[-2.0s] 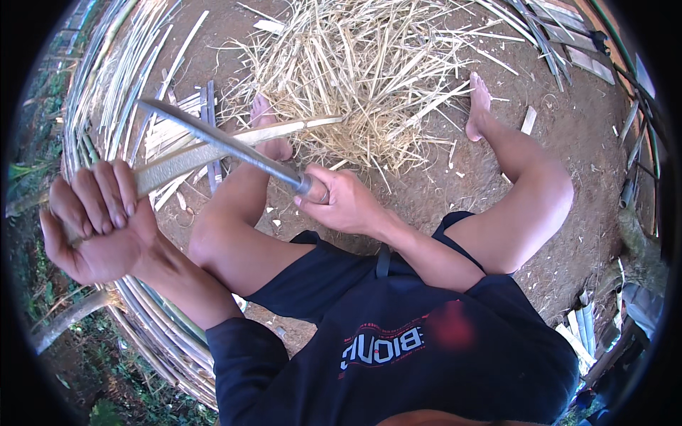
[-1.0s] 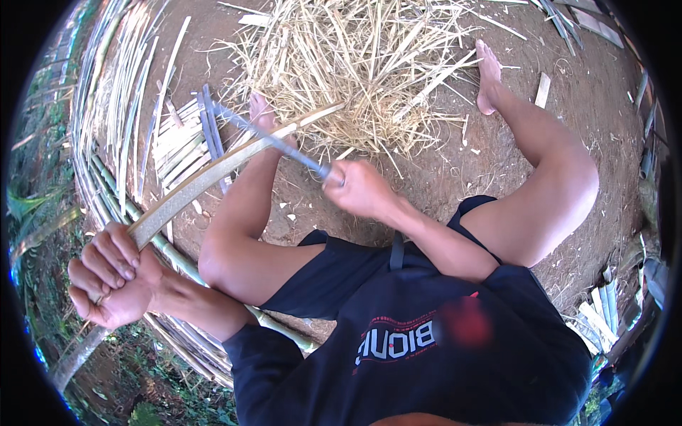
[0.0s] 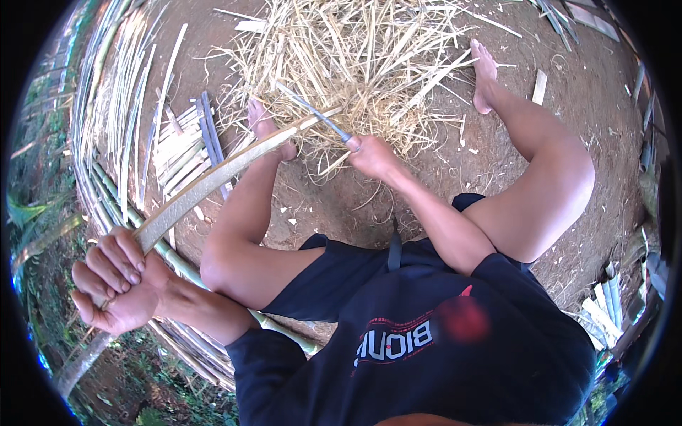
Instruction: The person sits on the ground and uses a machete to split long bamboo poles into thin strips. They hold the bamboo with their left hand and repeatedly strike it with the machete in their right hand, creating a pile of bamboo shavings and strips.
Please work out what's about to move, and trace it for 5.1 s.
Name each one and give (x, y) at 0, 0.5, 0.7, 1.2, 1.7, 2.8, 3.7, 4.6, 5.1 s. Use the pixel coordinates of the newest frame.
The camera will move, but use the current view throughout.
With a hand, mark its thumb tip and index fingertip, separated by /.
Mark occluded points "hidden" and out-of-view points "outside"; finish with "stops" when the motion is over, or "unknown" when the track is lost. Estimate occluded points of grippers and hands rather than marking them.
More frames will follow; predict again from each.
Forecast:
machete with red handle: (331, 126) (305, 130) (351, 126) (344, 126) (327, 131) (291, 138) (297, 130) (335, 124) (340, 133)
flat bamboo strip: (218, 176) (221, 169) (216, 166) (209, 166) (196, 158) (212, 176) (211, 164) (188, 162) (183, 165)
left hand: (70, 299)/(105, 301) (70, 299)/(103, 301) (62, 282)/(96, 287) (63, 266)/(92, 272) (67, 246)/(81, 243) (74, 300)/(100, 292) (73, 276)/(94, 263) (69, 243)/(79, 245) (65, 245)/(76, 236)
right hand: (351, 156)/(354, 162) (343, 163)/(341, 165) (365, 154)/(365, 157) (367, 157)/(366, 159) (345, 168)/(351, 169) (329, 176)/(333, 178) (333, 163)/(334, 166) (359, 158)/(360, 160) (360, 167)/(365, 167)

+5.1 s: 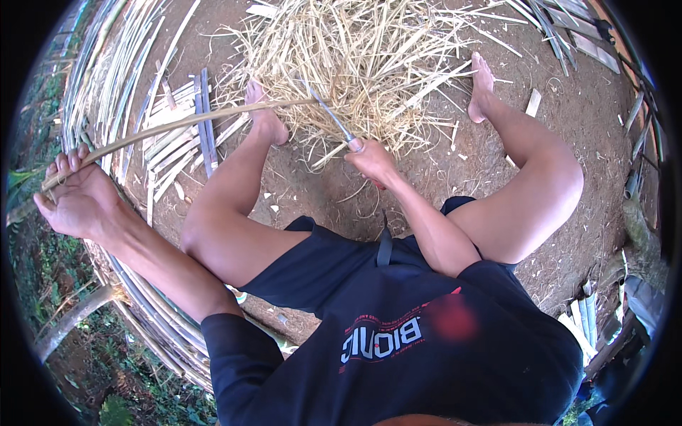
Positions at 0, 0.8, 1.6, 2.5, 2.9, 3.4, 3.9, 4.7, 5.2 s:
machete with red handle: (337, 121) (303, 123) (361, 119) (318, 120) (294, 129) (298, 126) (291, 131) (229, 157) (286, 132)
flat bamboo strip: (179, 125) (184, 124) (187, 115) (183, 127) (187, 139) (194, 135) (198, 135) stops
left hand: (44, 188)/(57, 179) (33, 214)/(59, 176) (34, 198)/(57, 162) (49, 178)/(59, 168) (64, 189)/(65, 178) (60, 186)/(68, 170) (61, 190)/(68, 173) (60, 216)/(58, 211) (61, 221)/(62, 223)
right hand: (352, 157)/(356, 158) (326, 159)/(331, 166) (365, 146)/(366, 151) (332, 163)/(334, 167) (320, 166)/(323, 168) (316, 164)/(319, 166) (312, 177)/(313, 173) (285, 197)/(297, 190) (319, 171)/(321, 172)

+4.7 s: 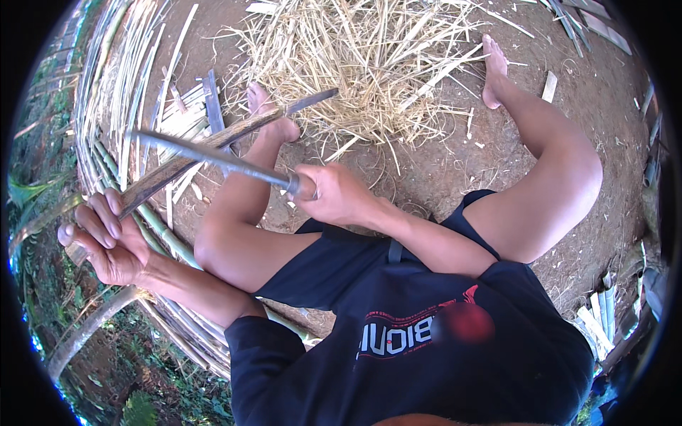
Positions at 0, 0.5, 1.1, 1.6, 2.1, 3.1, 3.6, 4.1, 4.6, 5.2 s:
machete with red handle: (237, 164) (294, 132) (356, 114) (265, 140) (269, 133) (357, 107) (361, 117) (369, 131) (356, 112) (351, 113)
flat bamboo strip: (197, 153) (202, 151) (201, 142) (179, 134) (189, 128) (172, 130) (139, 155) (189, 2) (366, 75) (282, 82)
left hand: (76, 242)/(73, 239) (77, 246)/(78, 249) (67, 227)/(68, 226) (48, 241)/(56, 204) (48, 254)/(62, 215) (55, 220)/(76, 184) unknown
right hand: (295, 199)/(307, 191) (331, 169)/(333, 170) (368, 148)/(369, 149) (305, 180)/(316, 178) (316, 171)/(322, 172) (375, 139)/(377, 140) (367, 135)/(381, 110) (325, 147)/(324, 137) (353, 106)/(348, 119) (361, 111)/(363, 113)

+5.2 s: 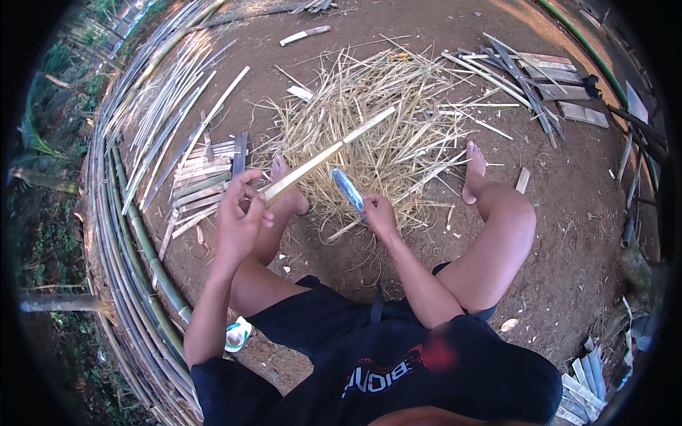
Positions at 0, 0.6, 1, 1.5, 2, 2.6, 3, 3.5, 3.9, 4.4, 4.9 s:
machete with red handle: (355, 199) (360, 209) (363, 206) (379, 213) (304, 177) (273, 235) (315, 212) (305, 211) (307, 209) (288, 217) (285, 230)
flat bamboo strip: (323, 157) (269, 150) (265, 127) (242, 137) (257, 179) (277, 214) (273, 213) (266, 207) (266, 210) (273, 216) (273, 220)
left hand: (262, 192)/(259, 171) (171, 146)/(173, 139) (185, 121)/(179, 106) (167, 127)/(160, 106) (193, 182)/(175, 150) (204, 268)/(168, 241) (198, 264)/(163, 240) (184, 254)/(160, 231) (183, 257)/(159, 234) (147, 271)/(181, 255) (153, 281)/(188, 276)
right hand: (363, 198)/(364, 200) (370, 239)/(379, 224) (363, 222)/(367, 224) (387, 242)/(390, 237) (337, 256)/(341, 225) (332, 267)/(336, 260) (347, 245)/(351, 243) (344, 243)/(349, 242) (345, 245)/(351, 248) (332, 245)/(337, 242) (335, 249)/(335, 245)

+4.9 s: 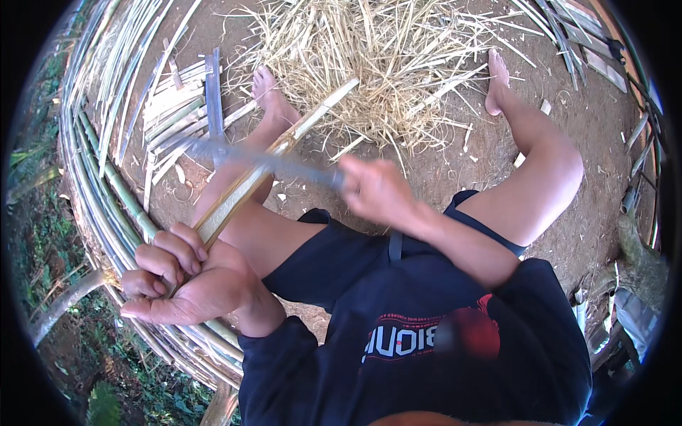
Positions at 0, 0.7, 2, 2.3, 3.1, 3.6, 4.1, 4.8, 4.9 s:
machete with red handle: (279, 165) (320, 123) (373, 99) (304, 107) (326, 109) (315, 123) (372, 108) (384, 113) (380, 108)
flat bamboo strip: (262, 167) (261, 161) (219, 96) (229, 117) (245, 112) (244, 112) (244, 103) (233, 107) (222, 119)
left hand: (122, 314)/(160, 287) (108, 297)/(150, 275) (47, 141)/(81, 152) (44, 202)/(95, 204) (50, 199)/(99, 204) (46, 192)/(94, 200) (48, 174)/(90, 185) (55, 175)/(89, 177) (58, 197)/(83, 191)
right hand: (346, 184)/(347, 179) (366, 145)/(363, 149) (385, 138)/(388, 135) (335, 156)/(344, 151) (361, 151)/(364, 152) (364, 157)/(364, 158) (389, 142)/(386, 142) stops

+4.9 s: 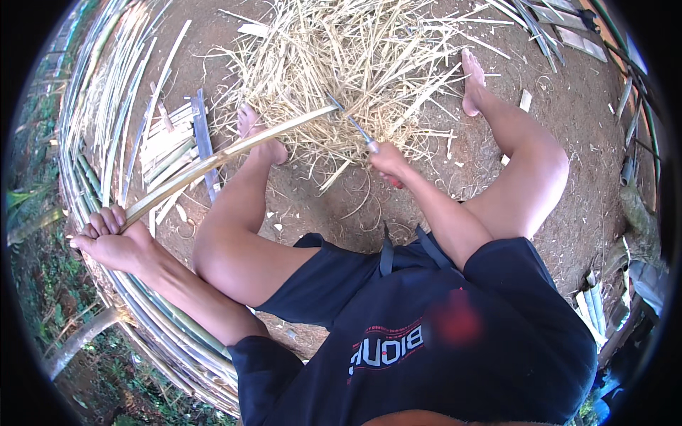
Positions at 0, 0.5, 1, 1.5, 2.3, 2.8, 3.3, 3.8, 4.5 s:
machete with red handle: (360, 129) (286, 167) (317, 139) (303, 154) (339, 135) (343, 138) (299, 144) (267, 173) (263, 163)
left hand: (71, 243)/(94, 237) (85, 239)/(94, 237) (85, 229)/(94, 227) (84, 241)/(92, 238) (84, 232)/(93, 228) (85, 229)/(92, 224) (80, 246)/(100, 235) (83, 252)/(102, 241) (76, 246)/(102, 234)
right hand: (369, 163)/(373, 165) (330, 192)/(331, 190) (346, 169)/(350, 173) (340, 183)/(339, 183) (359, 166)/(357, 165) (361, 171)/(360, 168) (327, 185)/(334, 179) (318, 196)/(321, 193) (311, 203)/(316, 190)

